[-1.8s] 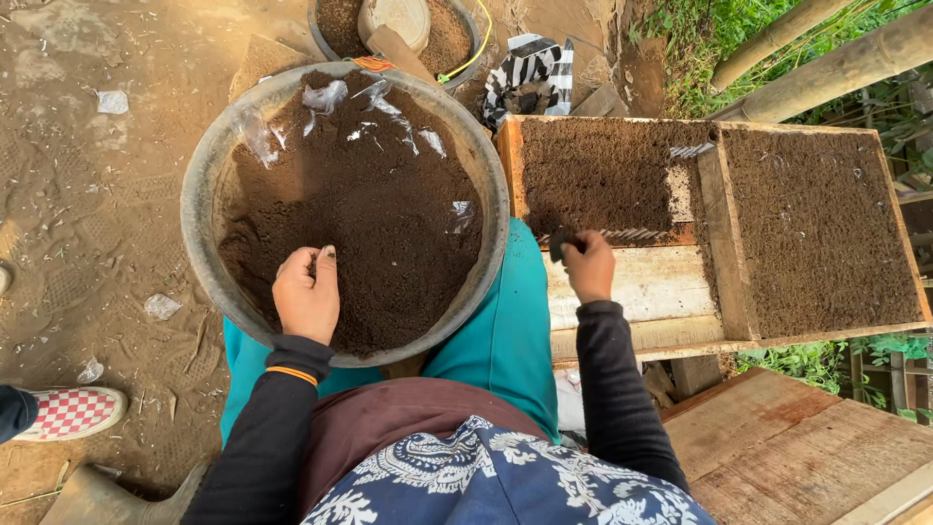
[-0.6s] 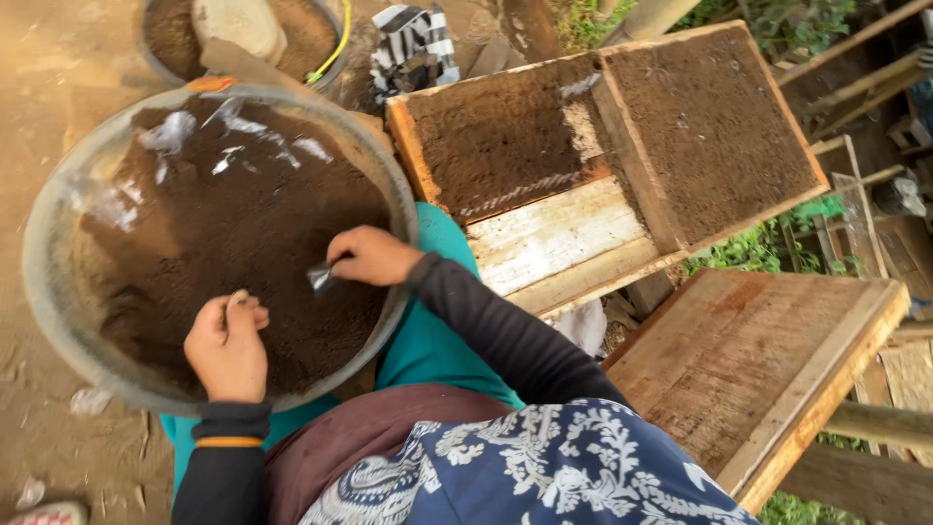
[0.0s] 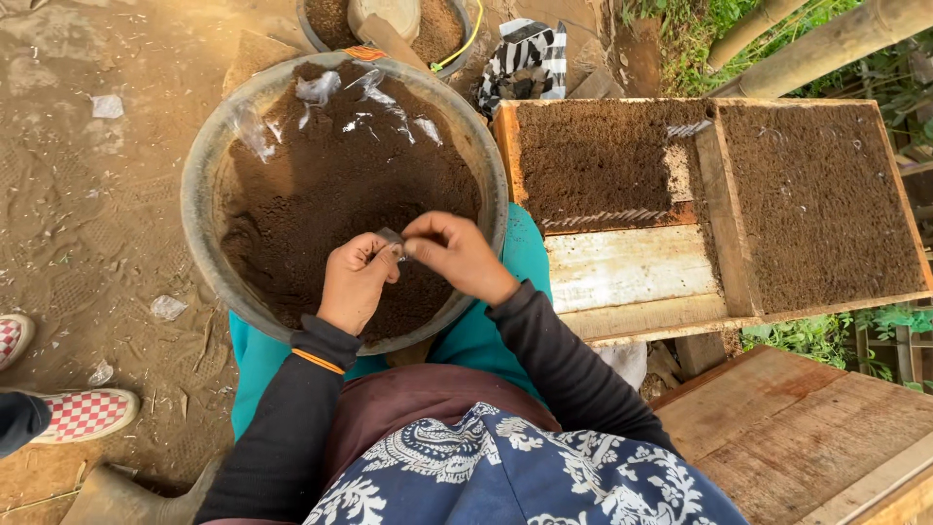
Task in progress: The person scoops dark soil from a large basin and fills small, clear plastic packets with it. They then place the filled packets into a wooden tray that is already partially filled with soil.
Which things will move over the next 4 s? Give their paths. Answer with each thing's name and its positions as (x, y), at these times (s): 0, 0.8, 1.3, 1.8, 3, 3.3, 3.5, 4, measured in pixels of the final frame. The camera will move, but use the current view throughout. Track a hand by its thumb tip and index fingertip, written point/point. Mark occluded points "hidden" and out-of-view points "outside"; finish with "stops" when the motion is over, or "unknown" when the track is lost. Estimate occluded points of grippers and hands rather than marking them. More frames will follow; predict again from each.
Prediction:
small clear plastic packet: (391, 244) (335, 240) (367, 230) (373, 239) (359, 253) (367, 252) (358, 250) (351, 249)
left hand: (395, 252)/(401, 274) (314, 241)/(321, 217) (370, 253)/(372, 244) (374, 255)/(379, 239) (315, 231)/(353, 242) (329, 239)/(350, 248) (317, 216)/(350, 230) (306, 216)/(342, 238)
right hand: (407, 252)/(403, 241) (389, 256)/(408, 231) (389, 186)/(394, 173) (402, 229)/(391, 210) (400, 220)/(402, 204) (385, 205)/(386, 185) (390, 233)/(372, 210) (366, 299)/(357, 268)

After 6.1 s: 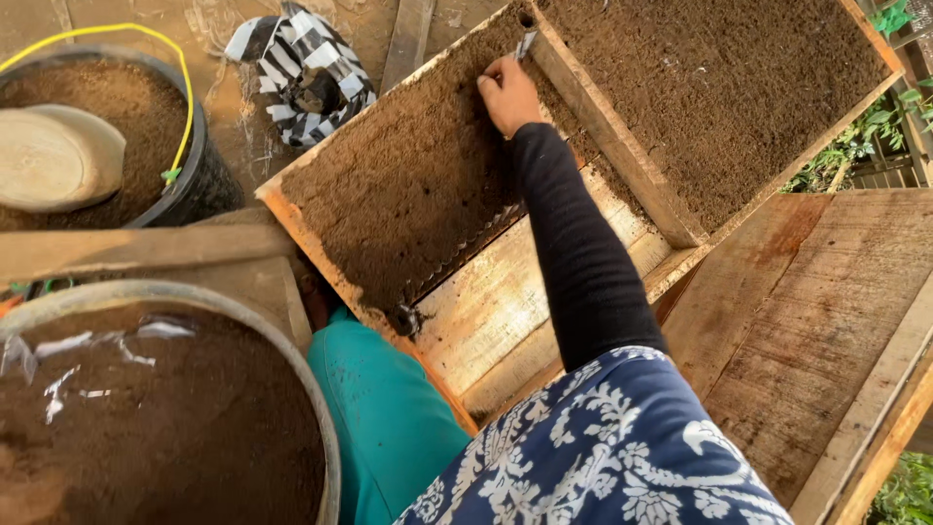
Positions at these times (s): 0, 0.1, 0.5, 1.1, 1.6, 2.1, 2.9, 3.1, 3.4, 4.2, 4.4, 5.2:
small clear plastic packet: hidden hidden hidden (112, 390) outside outside outside outside outside (204, 489) outside outside
right hand: (483, 86)/(489, 86) (481, 78)/(485, 70) (219, 315)/(225, 315) (159, 408)/(172, 396) (200, 518)/(199, 502) outside (230, 440)/(238, 413) outside/(219, 495) outside/(193, 488) outside outside outside/(256, 491)

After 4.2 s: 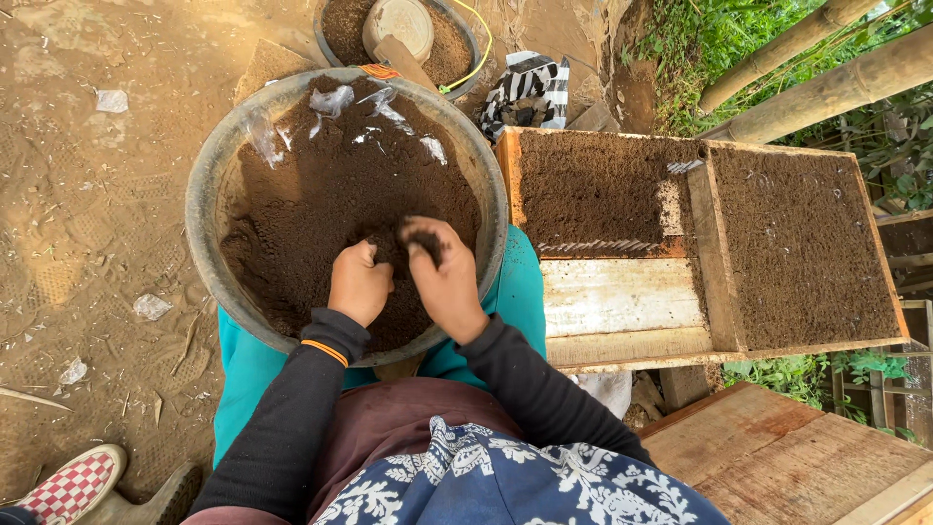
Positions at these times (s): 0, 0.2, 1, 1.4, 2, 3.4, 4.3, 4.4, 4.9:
small clear plastic packet: (382, 249) (384, 248) (350, 272) (367, 267) (362, 265) (406, 232) (676, 171) (674, 167) hidden
left hand: (379, 274)/(389, 267) (383, 266)/(387, 253) (337, 233)/(356, 257) (327, 250)/(366, 257) (331, 244)/(357, 255) (333, 215)/(372, 230) (310, 210)/(306, 223) (313, 208)/(310, 216) (358, 206)/(359, 222)
right hand: (419, 255)/(401, 242) (411, 288)/(400, 276) (386, 318)/(398, 280) (395, 219)/(402, 208) (386, 267)/(368, 258) (407, 244)/(415, 228) (671, 175)/(677, 173) (668, 167)/(670, 172) (521, 135)/(524, 145)

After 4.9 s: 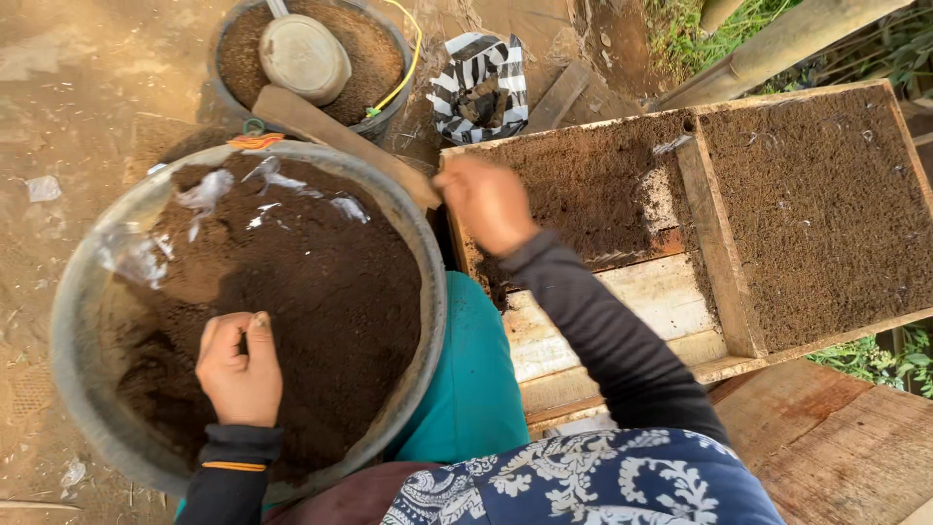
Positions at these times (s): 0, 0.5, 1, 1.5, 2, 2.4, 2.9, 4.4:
small clear plastic packet: (350, 209) (339, 206) (297, 187) (256, 247) (314, 337) (308, 361) (288, 386) (287, 350)
left hand: (255, 324)/(262, 341) (209, 417)/(215, 428) (219, 418)/(220, 434) (218, 414)/(223, 434) (225, 404)/(235, 405) (294, 376)/(302, 375) (293, 378)/(309, 391) (290, 377)/(297, 369)
right hand: (444, 183)/(452, 191) (351, 212)/(353, 217) (308, 198)/(300, 176) (278, 279)/(280, 275) (328, 328)/(331, 334) (330, 362)/(336, 366) (303, 399)/(300, 394) (272, 328)/(297, 289)

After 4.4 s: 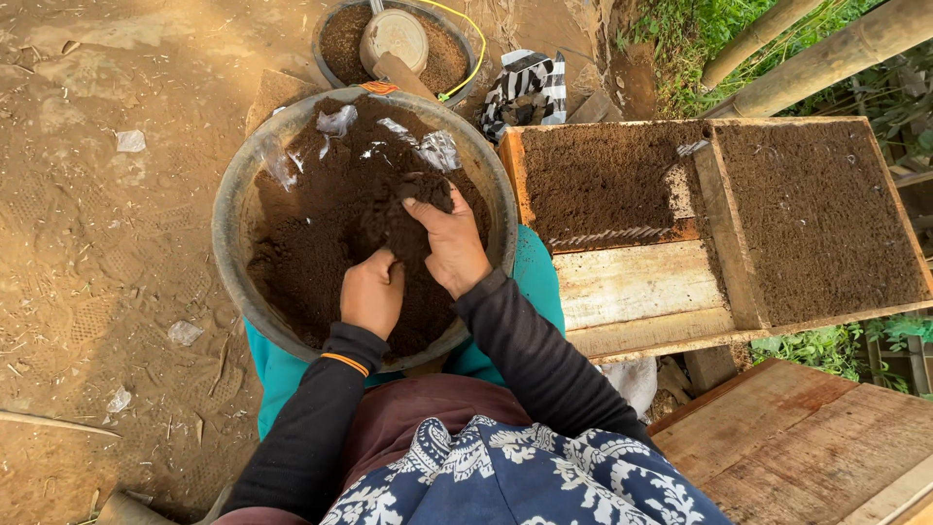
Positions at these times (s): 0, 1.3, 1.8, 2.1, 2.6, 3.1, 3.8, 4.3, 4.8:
small clear plastic packet: (391, 257) (382, 250) (391, 251) (410, 265) (382, 269) (384, 271) (371, 268) (371, 262) (407, 230)
left hand: (391, 279)/(396, 274) (373, 245)/(384, 236) (384, 269)/(397, 255) (400, 267)/(407, 253) (359, 237)/(384, 256) (346, 256)/(375, 256) (349, 253)/(376, 252) (335, 244)/(360, 253) (365, 221)/(389, 230)
right hand: (411, 212)/(424, 192) (396, 274)/(395, 258) (423, 252)/(407, 243) (423, 290)/(421, 281) (431, 292)/(435, 270) (413, 226)/(422, 218) (403, 257)/(382, 245) (401, 228)/(402, 217) (407, 245)/(416, 226)

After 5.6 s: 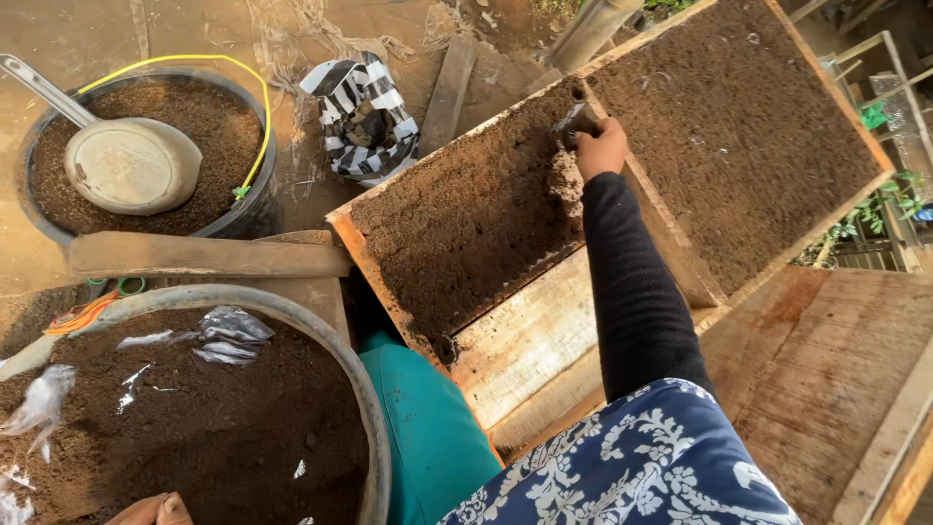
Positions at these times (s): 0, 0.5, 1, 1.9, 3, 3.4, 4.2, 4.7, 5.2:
small clear plastic packet: (233, 330) (233, 330) (212, 325) outside outside outside outside (249, 520) outside
right hand: (580, 139)/(591, 141) (529, 139)/(534, 121) (234, 317)/(209, 304) outside/(267, 524) outside outside outside outside/(180, 514) outside

